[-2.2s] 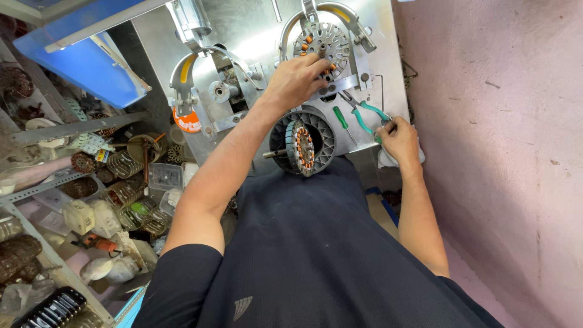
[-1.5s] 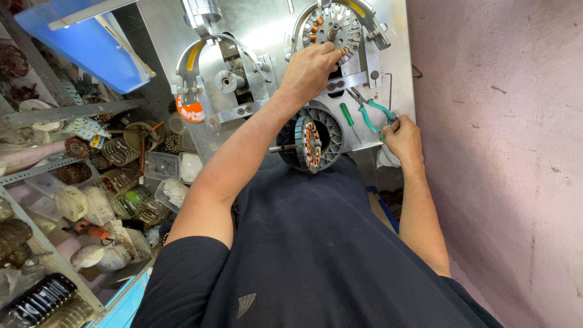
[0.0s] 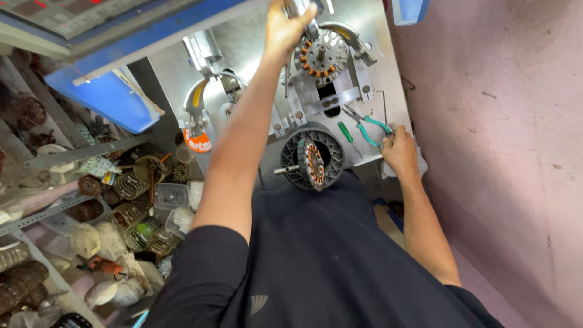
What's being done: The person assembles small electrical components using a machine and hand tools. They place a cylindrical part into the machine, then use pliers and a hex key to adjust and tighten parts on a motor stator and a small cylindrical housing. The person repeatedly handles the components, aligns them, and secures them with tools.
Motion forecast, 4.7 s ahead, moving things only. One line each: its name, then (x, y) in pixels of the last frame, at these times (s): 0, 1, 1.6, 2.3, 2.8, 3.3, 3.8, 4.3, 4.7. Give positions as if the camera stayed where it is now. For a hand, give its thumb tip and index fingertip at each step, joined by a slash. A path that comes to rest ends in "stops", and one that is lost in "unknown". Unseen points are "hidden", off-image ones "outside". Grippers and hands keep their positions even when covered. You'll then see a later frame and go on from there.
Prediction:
cylindrical metal housing: (202, 47) (202, 47) (202, 47) (202, 47) (202, 47) (200, 42) (193, 56) (196, 56) (198, 54)
small hex key tool: hidden hidden hidden (335, 166) (349, 189) (172, 114) hidden hidden hidden
left hand: (311, 7)/outside (305, 20)/(288, 11) (218, 78)/(195, 65) (144, 109)/(138, 108) (167, 77)/(153, 75) (170, 49)/(154, 41) (152, 51)/(149, 46) (157, 45)/(155, 33) (167, 46)/(169, 38)
right hand: (385, 138)/(393, 134) (392, 135)/(411, 137) (388, 154)/(402, 137) (329, 159)/(330, 159) (343, 188)/(344, 179) (175, 124)/(175, 113) (182, 52)/(175, 56) (172, 50)/(170, 53) (178, 52)/(172, 46)

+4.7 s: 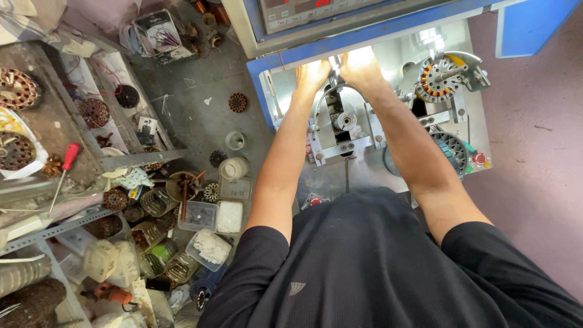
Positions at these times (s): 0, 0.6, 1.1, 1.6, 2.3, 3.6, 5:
cylindrical metal housing: (334, 64) (326, 59) (324, 61) (328, 61) (331, 61) (321, 62) (329, 58)
left hand: (324, 51)/(325, 45) (315, 61)/(315, 54) (312, 62)/(314, 50) (313, 64)/(316, 46) (320, 66)/(323, 49) (313, 60)/(316, 44) (317, 61)/(317, 56)
right hand: (345, 54)/(342, 48) (340, 49)/(338, 40) (337, 43)/(331, 39) (345, 44)/(342, 38) (347, 48)/(346, 47) (331, 46)/(328, 47) (338, 34)/(341, 30)

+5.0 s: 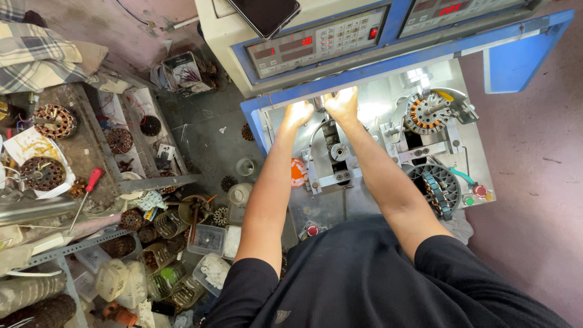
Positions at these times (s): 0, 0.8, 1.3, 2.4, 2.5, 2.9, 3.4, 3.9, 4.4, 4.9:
small hex key tool: hidden hidden hidden hidden hidden hidden hidden (334, 142) (294, 210) (322, 184)
left hand: (308, 105)/(309, 100) (308, 105)/(309, 100) (308, 104)/(310, 100) (318, 94)/(316, 88) (317, 95)/(316, 92) (322, 93)/(318, 85) (325, 93)/(319, 86) (306, 162)/(301, 160) (294, 214)/(289, 210) (296, 211)/(282, 203)
right hand: (322, 86)/(324, 83) (325, 84)/(331, 77) (327, 84)/(337, 74) (328, 87)/(329, 87) (324, 90)/(329, 86) (326, 89)/(329, 83) (333, 88)/(332, 87) (333, 148)/(336, 145) (296, 211)/(295, 207) (316, 185)/(316, 182)

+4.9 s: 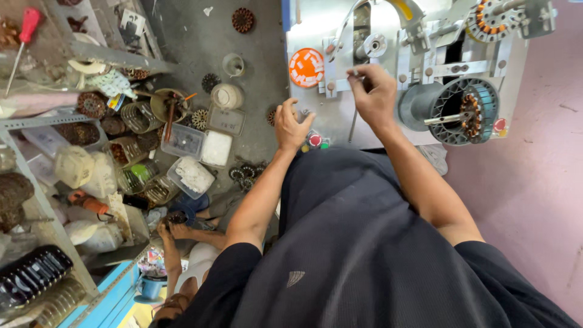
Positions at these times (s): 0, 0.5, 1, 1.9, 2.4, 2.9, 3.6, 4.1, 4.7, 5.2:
cylindrical metal housing: outside outside outside (377, 130) (400, 126) (416, 127) (394, 115) (394, 110) (393, 104) (393, 104)
small hex key tool: (360, 77) hidden hidden hidden hidden (477, 149) (516, 107) (522, 72) (522, 46) hidden
silver stator partly wound with copper: (493, 18) (493, 18) (493, 18) (493, 18) (493, 18) (493, 18) (493, 18) (493, 18) (498, 24) (511, 15)
left hand: (313, 112)/(298, 100) outside outside (379, 112)/(383, 125) (399, 117)/(401, 127) (409, 110)/(418, 129) (378, 106)/(381, 128) (474, 86)/(465, 78) (504, 47)/(484, 27) (510, 52)/(483, 14)
right hand: (352, 77)/(353, 73) outside outside (374, 120)/(384, 124) (401, 135)/(406, 117) (471, 154)/(466, 154) (506, 112)/(502, 98) (525, 70)/(514, 65) (513, 44)/(511, 43) (515, 38)/(515, 38)

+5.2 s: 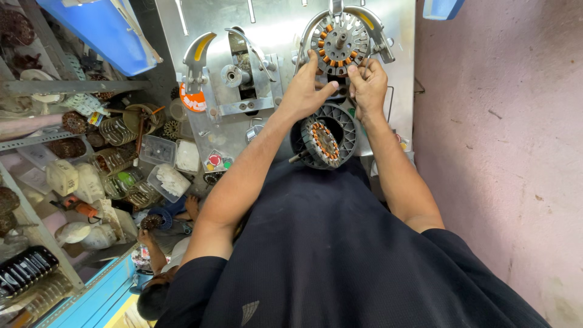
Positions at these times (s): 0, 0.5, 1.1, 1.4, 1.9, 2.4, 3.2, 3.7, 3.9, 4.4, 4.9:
cylindrical metal housing: (255, 132) (255, 132) (255, 132) (255, 132) (248, 140) (251, 146) (253, 146) (249, 146) (251, 137) stops
small hex key tool: hidden hidden hidden (376, 110) (323, 174) (249, 150) (242, 151) (247, 148) (262, 154) (255, 157) (245, 154)
left hand: (336, 84)/(308, 46) (339, 83)/(306, 44) (334, 87)/(301, 54) (303, 119)/(294, 96) (250, 160)/(225, 135) (239, 160)/(225, 139) (236, 165)/(237, 150) (228, 170)/(227, 145) (241, 155)/(237, 128) (244, 168)/(240, 137) (243, 160)/(237, 133)
right hand: (351, 65)/(356, 64) (351, 62)/(357, 62) (339, 66)/(345, 65) (379, 106)/(377, 104) (328, 176)/(324, 168) (253, 157)/(246, 147) (251, 157)/(239, 153) (250, 155)/(247, 145) (257, 161)/(259, 146) (252, 159)/(253, 148) (253, 164)/(245, 154)

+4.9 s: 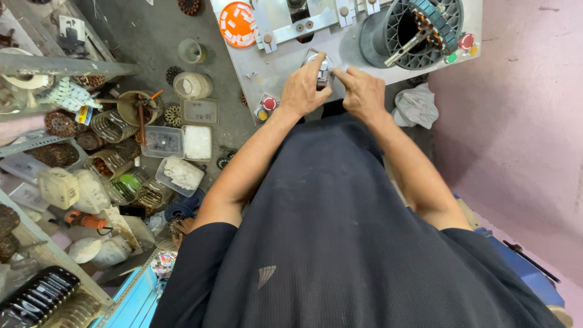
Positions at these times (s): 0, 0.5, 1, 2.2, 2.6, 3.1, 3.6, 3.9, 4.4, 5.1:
cylindrical metal housing: (322, 72) (323, 81) (321, 76) (323, 80) (324, 85) (326, 64) (325, 71) stops
small hex key tool: (335, 73) (350, 70) (345, 71) (337, 77) (343, 69) (357, 64) (348, 65) (340, 73) (345, 65) (342, 60)
left hand: (327, 86)/(321, 51) (322, 105)/(325, 67) (328, 98)/(314, 62) (330, 101)/(322, 67) (329, 104)/(329, 71) (333, 72)/(320, 49) (323, 92)/(334, 58) (320, 91)/(330, 56) stops
right hand: (345, 84)/(335, 73) (349, 87)/(339, 76) (342, 72)/(345, 70) (332, 82)/(346, 57) (340, 71)/(341, 65) (345, 67)/(353, 65) (340, 68)/(346, 70) (333, 78)/(334, 64) (337, 69)/(338, 64) (339, 68)/(336, 63)

